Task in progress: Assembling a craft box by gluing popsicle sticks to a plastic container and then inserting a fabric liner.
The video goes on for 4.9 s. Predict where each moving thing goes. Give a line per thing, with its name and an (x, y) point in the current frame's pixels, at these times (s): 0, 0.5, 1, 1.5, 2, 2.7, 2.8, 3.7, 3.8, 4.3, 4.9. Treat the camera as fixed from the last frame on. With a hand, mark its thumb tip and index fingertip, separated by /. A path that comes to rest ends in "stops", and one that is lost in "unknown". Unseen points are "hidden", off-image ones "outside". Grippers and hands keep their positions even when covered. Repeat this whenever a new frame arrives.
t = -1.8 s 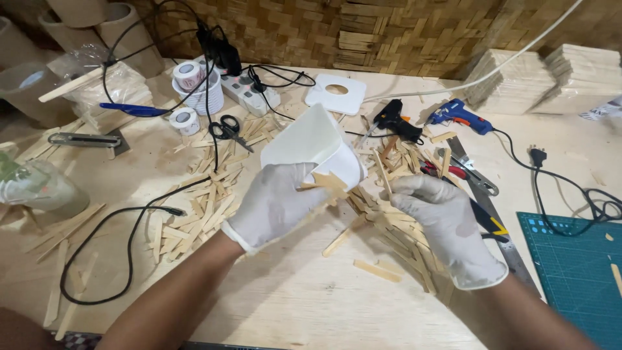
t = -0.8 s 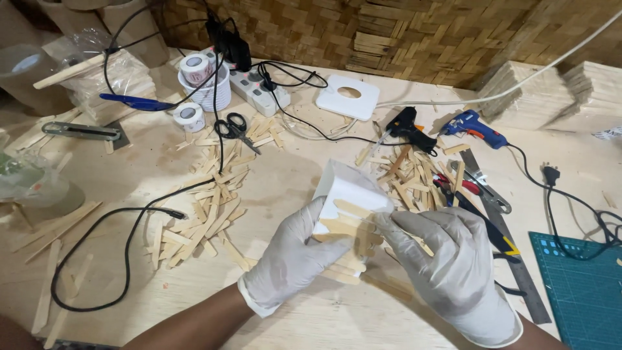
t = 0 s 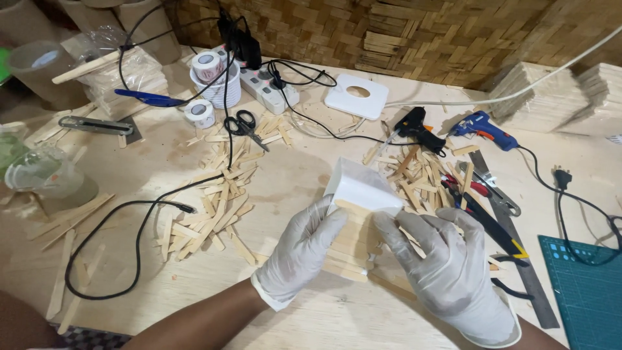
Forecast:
pointed popsicle stick: (354, 208) (353, 208) (353, 211) (352, 212) (351, 210) (361, 230) (362, 230) (361, 236) (361, 236) (359, 226) (361, 227)
left hand: (342, 211)/(335, 231) (341, 210)/(361, 195) (342, 211)/(335, 233) (341, 214)/(355, 220) (341, 210)/(360, 195) (354, 232)/(369, 210) (353, 232)/(369, 211) (363, 240)/(378, 231) (365, 240)/(380, 236) (359, 230)/(368, 206) (360, 235)/(370, 206)
right hand: (412, 224)/(378, 214) (393, 220)/(384, 212) (401, 229)/(375, 215) (384, 222)/(388, 215) (384, 227)/(384, 213) (384, 236)/(394, 207) (384, 236)/(397, 209) (380, 242)/(397, 216) (379, 242)/(396, 218) (379, 233)/(392, 210) (383, 233)/(395, 208)

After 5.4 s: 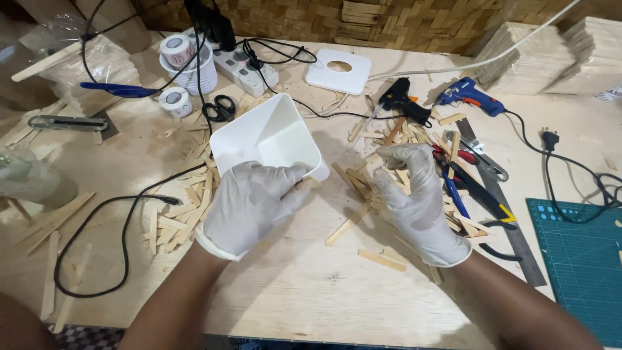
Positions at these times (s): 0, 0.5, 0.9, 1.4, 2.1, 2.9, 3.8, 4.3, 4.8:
white plastic container: (269, 146) (265, 144) (268, 145) (267, 144) (284, 143) stops
pointed popsicle stick: (312, 182) (306, 177) (301, 174) (303, 170) (321, 169) stops
left hand: (306, 183)/(304, 170) (296, 175)/(293, 170) (296, 166)/(287, 139) (280, 188)/(278, 174) (299, 187)/(296, 175) (287, 165)/(280, 134) (368, 288)/(357, 306) (205, 240)/(219, 229) (171, 214)/(190, 227)
right hand: (374, 170)/(383, 153) (378, 162)/(380, 153) (382, 158)/(383, 149) (388, 154)/(385, 148) (403, 156)/(401, 152) (366, 189)/(370, 182) (371, 186)/(370, 177) (369, 186)/(377, 179) (368, 187)/(381, 173)

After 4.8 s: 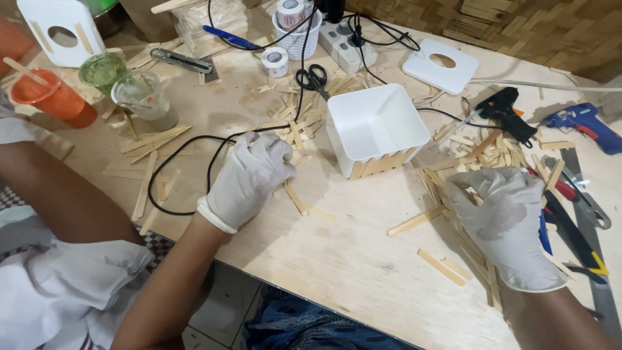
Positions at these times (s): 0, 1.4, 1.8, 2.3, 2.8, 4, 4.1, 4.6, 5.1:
black hot glue gun: (504, 110) (504, 110) (504, 110) (503, 104) (506, 108) (481, 209) (474, 212) stops
left hand: (261, 162)/(276, 178) (444, 200)/(447, 195) (446, 202)/(449, 203) (437, 201)/(438, 203) (438, 203)/(436, 208) (438, 190)/(438, 193) (435, 190)/(436, 195) stops
right hand: (449, 191)/(466, 180) (434, 188)/(443, 182) (447, 183)/(451, 182) (499, 127)/(522, 116) (517, 125)/(525, 109) (463, 213)/(478, 191) (463, 217)/(475, 198) (467, 217)/(479, 205) (466, 215)/(479, 208)

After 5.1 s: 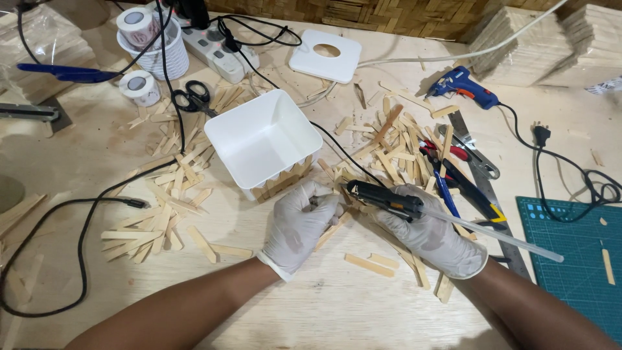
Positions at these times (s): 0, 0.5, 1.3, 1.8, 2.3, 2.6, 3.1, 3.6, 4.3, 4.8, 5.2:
black hot glue gun: (383, 198) (383, 198) (383, 199) (384, 200) (384, 200) (382, 200) (380, 201) (420, 133) (377, 93) (392, 97) (392, 97)
short popsicle stick: (338, 187) (338, 186) (337, 186) (338, 185) (338, 184) (336, 184) (334, 185) (334, 183) (334, 192) (345, 193) (357, 193)
left hand: (335, 200)/(336, 199) (336, 201)/(337, 201) (337, 202)/(337, 202) (337, 204)/(338, 202) (334, 204)/(335, 200) (329, 206)/(329, 204) (328, 206)/(327, 207) (330, 204)/(328, 207) (332, 202)/(335, 206) (343, 211)/(349, 218) (360, 215)/(358, 222)
right hand: (376, 208)/(387, 197) (378, 207)/(389, 203) (378, 208)/(388, 204) (372, 204)/(384, 201) (378, 208)/(388, 203) (376, 208)/(385, 199) (373, 211)/(382, 196) (402, 173)/(410, 163) (376, 119)/(394, 93) (341, 204)/(343, 192) (350, 202)/(351, 194)

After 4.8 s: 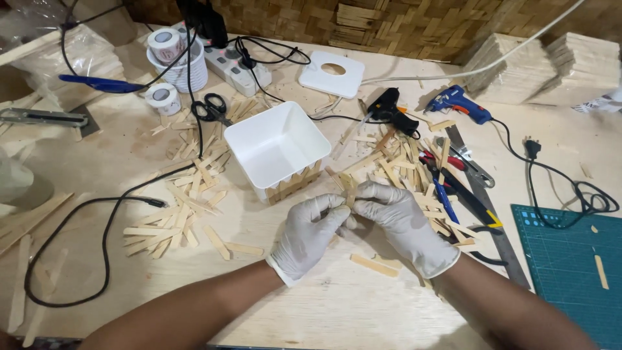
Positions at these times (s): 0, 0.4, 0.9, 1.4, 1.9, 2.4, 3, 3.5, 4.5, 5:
white plastic container: (278, 150) (278, 150) (278, 145) (306, 153) (337, 186) (337, 185) (336, 184) (337, 184) (342, 190) (341, 192)
pointed popsicle stick: (317, 167) (317, 167) (316, 171) (340, 171) (357, 197) (357, 198) (356, 197) (356, 197) (369, 209) (369, 215)
short popsicle stick: (351, 194) (362, 194) (370, 176) (370, 187) (378, 196) (377, 192) (375, 192) (373, 192) (385, 209) (385, 211)
left hand: (349, 210)/(355, 216) (365, 214)/(363, 220) (310, 201)/(304, 164) (334, 205)/(325, 174) (360, 236)/(356, 213) (361, 235)/(355, 213) (360, 237)/(354, 211) (361, 236)/(355, 215) (375, 249)/(369, 206) (368, 251)/(366, 211)
right hand: (347, 205)/(349, 194) (356, 202)/(357, 195) (366, 180)/(366, 177) (377, 186)/(385, 173) (391, 208)/(395, 197) (393, 202)/(390, 191) (366, 228)/(384, 196) (360, 227)/(382, 196) (391, 206)/(399, 191) (384, 207)/(401, 197)

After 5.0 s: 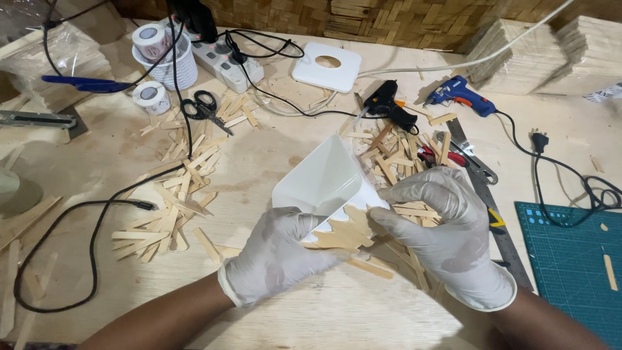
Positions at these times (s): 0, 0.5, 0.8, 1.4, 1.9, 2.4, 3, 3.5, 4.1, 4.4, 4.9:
white plastic container: (328, 192) (326, 193) (327, 189) (287, 144) (252, 136) (256, 138) (259, 143) stops
pointed popsicle stick: (357, 216) (356, 217) (355, 213) (326, 175) (296, 162) stops
short popsicle stick: (372, 213) (371, 214) (371, 210) (335, 171) (301, 161) stops
cut popsicle stick: hidden hidden hidden hidden hidden (348, 180) (346, 191) (359, 174) hidden hidden hidden
left hand: (354, 254)/(352, 212) (355, 250)/(359, 224) (352, 248)/(355, 211) (322, 203)/(317, 168) (277, 186)/(270, 157) (293, 191)/(286, 136) (276, 145)/(260, 115) (273, 151)/(267, 125) (326, 227)/(336, 219) (338, 242)/(355, 232) (340, 229)/(345, 222)
right hand: (372, 208)/(389, 199) (371, 210)/(390, 200) (375, 209)/(388, 192) (394, 179)/(391, 171) (397, 160)/(399, 161) (354, 197)/(361, 193) (361, 191)/(360, 184) (379, 178)/(376, 179) (403, 180)/(396, 178) (422, 202)/(417, 195) (403, 213)/(407, 209)

